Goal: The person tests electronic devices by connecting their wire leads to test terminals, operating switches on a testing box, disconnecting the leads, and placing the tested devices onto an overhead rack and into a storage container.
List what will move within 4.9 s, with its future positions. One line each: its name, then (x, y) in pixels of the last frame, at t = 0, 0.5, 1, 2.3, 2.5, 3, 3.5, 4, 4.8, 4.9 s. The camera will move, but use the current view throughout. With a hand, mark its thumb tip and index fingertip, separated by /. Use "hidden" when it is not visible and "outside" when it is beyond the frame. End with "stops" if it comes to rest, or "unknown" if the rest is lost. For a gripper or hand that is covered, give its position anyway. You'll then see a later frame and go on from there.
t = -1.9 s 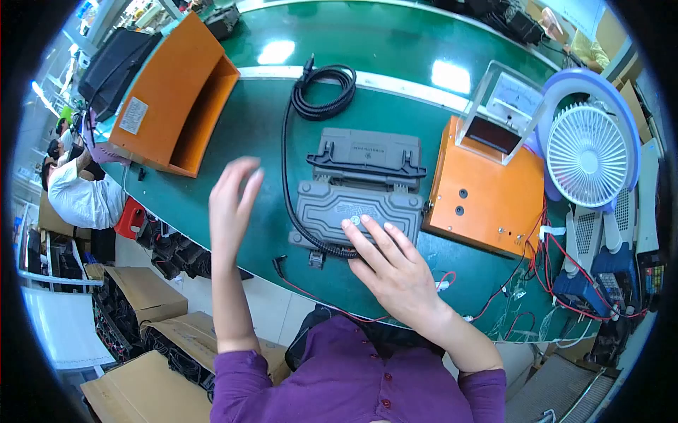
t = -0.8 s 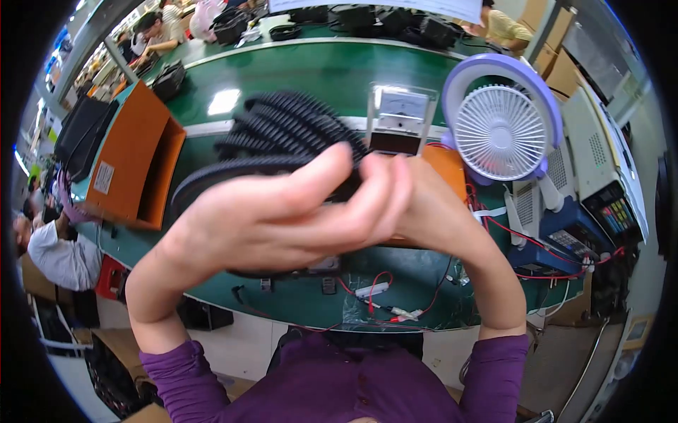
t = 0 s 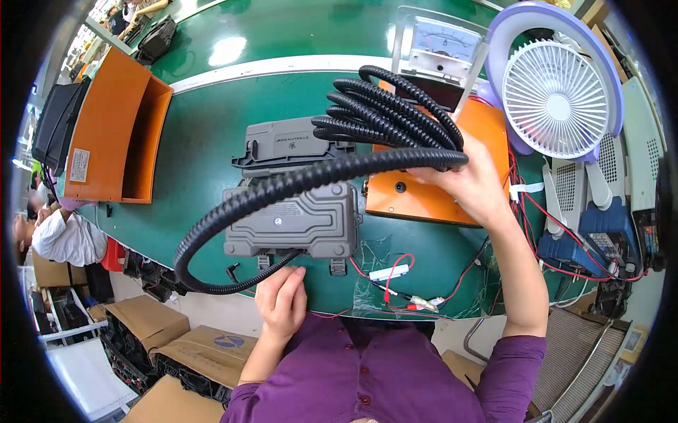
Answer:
left hand: (298, 279)/(300, 269) (295, 274)/(291, 260) (280, 265)/(271, 250) (304, 274)/(288, 251) stops
right hand: (409, 172)/(409, 130) (411, 168)/(413, 131) (402, 169)/(403, 133) (516, 178)/(515, 161) (494, 217)/(495, 208) (488, 202)/(498, 198) (480, 221)/(493, 203) (476, 230)/(491, 206) (460, 201)/(472, 195) (459, 202)/(471, 196)

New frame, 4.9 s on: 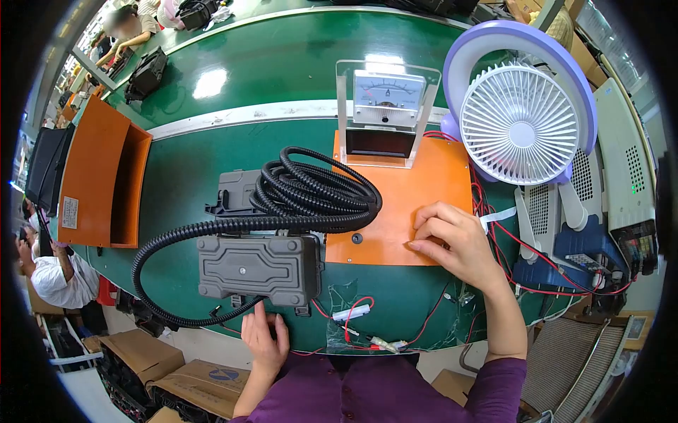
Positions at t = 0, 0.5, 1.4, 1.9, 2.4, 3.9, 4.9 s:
red and black test leads with alligator clips: (386, 345) (386, 345) (386, 345) (386, 345) (386, 345) (356, 331) (350, 345)
right hand: (414, 248)/(426, 241) (414, 247)/(425, 242) (572, 299)/(569, 292) (622, 275)/(631, 272) (616, 280)/(626, 277) (357, 334)/(362, 329) (349, 353)/(359, 343)

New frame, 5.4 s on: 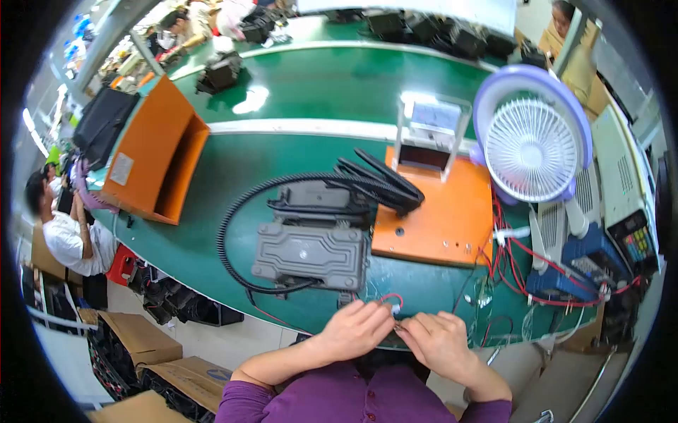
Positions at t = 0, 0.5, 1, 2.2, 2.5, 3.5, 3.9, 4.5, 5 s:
gray plastic battery case with coiled black cable: (315, 238) (315, 238) (304, 241) (286, 275) (272, 283) (154, 393) (197, 409) (199, 396) (203, 330)
red and black test leads with alligator clips: (398, 326) (427, 343) (465, 363) hidden hidden hidden hidden hidden hidden
left hand: (381, 328)/(383, 321) (408, 275)/(447, 229) (364, 211)/(359, 196) (231, 281)/(226, 248) (227, 311)/(205, 280) (150, 399)/(123, 390) (207, 411)/(206, 405) (198, 397)/(188, 396) (186, 345)/(179, 342)
right hand: (400, 334)/(409, 329) (447, 286)/(457, 254) (410, 211)/(435, 184) (316, 342)/(299, 337) (321, 328)/(306, 331) (303, 344)/(281, 338) stops

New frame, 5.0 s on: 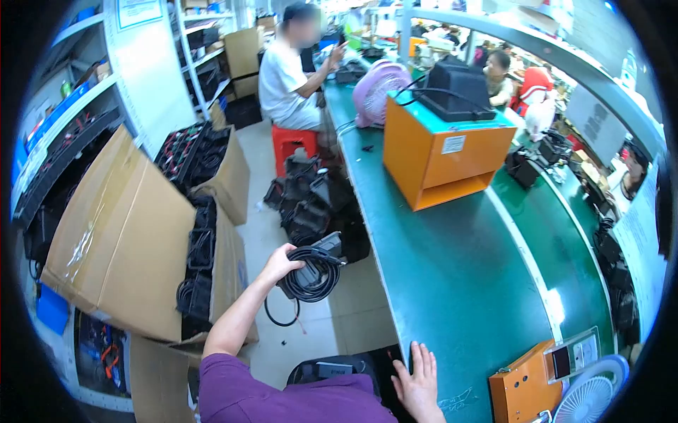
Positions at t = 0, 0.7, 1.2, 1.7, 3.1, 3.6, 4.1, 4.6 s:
gray plastic battery case with coiled black cable: (315, 268) (595, 133) (644, 130) hidden hidden hidden hidden hidden
left hand: (303, 264)/(299, 253) (587, 161)/(624, 140) unknown

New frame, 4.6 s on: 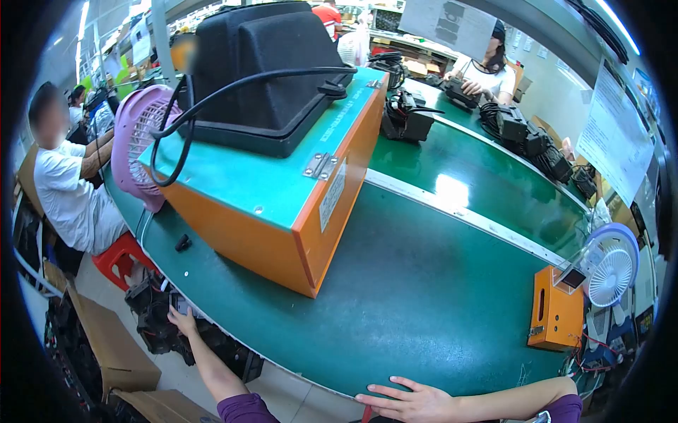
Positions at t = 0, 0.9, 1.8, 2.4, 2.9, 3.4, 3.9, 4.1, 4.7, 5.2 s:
gray plastic battery case with coiled black cable: hidden (196, 320) (227, 379) hidden hidden (470, 346) (554, 368) (540, 380) (560, 219) (431, 387)
left hand: (187, 306)/(167, 304) (209, 311)/(205, 312) (257, 410)/(249, 402) unknown
right hand: (389, 413)/(371, 403) outside/(382, 408) (395, 410)/(381, 410) outside outside (608, 286)/(586, 298) (631, 287)/(612, 316) (629, 319)/(607, 344) (577, 342)/(574, 330) (478, 368)/(468, 354)

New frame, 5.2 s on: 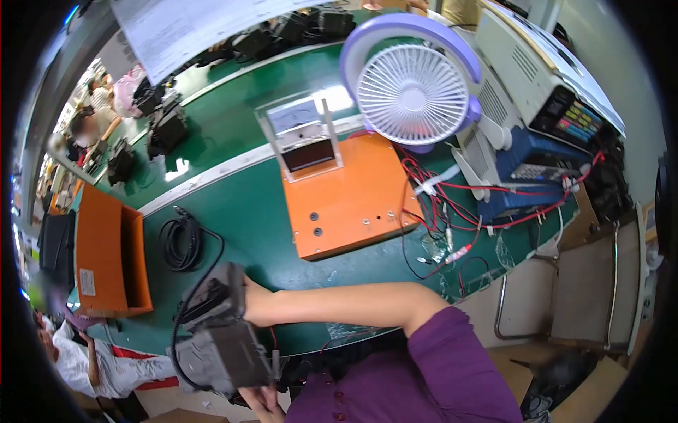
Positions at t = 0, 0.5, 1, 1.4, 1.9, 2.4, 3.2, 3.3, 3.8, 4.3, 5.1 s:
gray plastic battery case with coiled black cable: (220, 338) (208, 289) (233, 292) stops
red and black test leads with alligator clips: (456, 250) (456, 250) (462, 262) (328, 343) (387, 352) (378, 331) (385, 307) (381, 309) (356, 339) (354, 323) (372, 332)
left hand: (242, 382)/(242, 360) (218, 334)/(232, 341) (255, 344)/(259, 340) (389, 381)/(394, 348) (393, 362)/(400, 355) (375, 343)/(378, 341) (296, 364)/(303, 349) (297, 367)/(301, 357) (326, 352)/(327, 340) (309, 342)/(322, 327) (337, 359)/(337, 336)
right hand: (231, 315)/(214, 306) (372, 332)/(359, 323) (438, 288)/(434, 278) (405, 335)/(405, 325) (412, 346)/(403, 308) (342, 339)/(334, 334) (347, 321)/(335, 309) (347, 320)/(333, 309) (342, 353)/(338, 344) (340, 337)/(337, 327) (354, 330)/(348, 320)

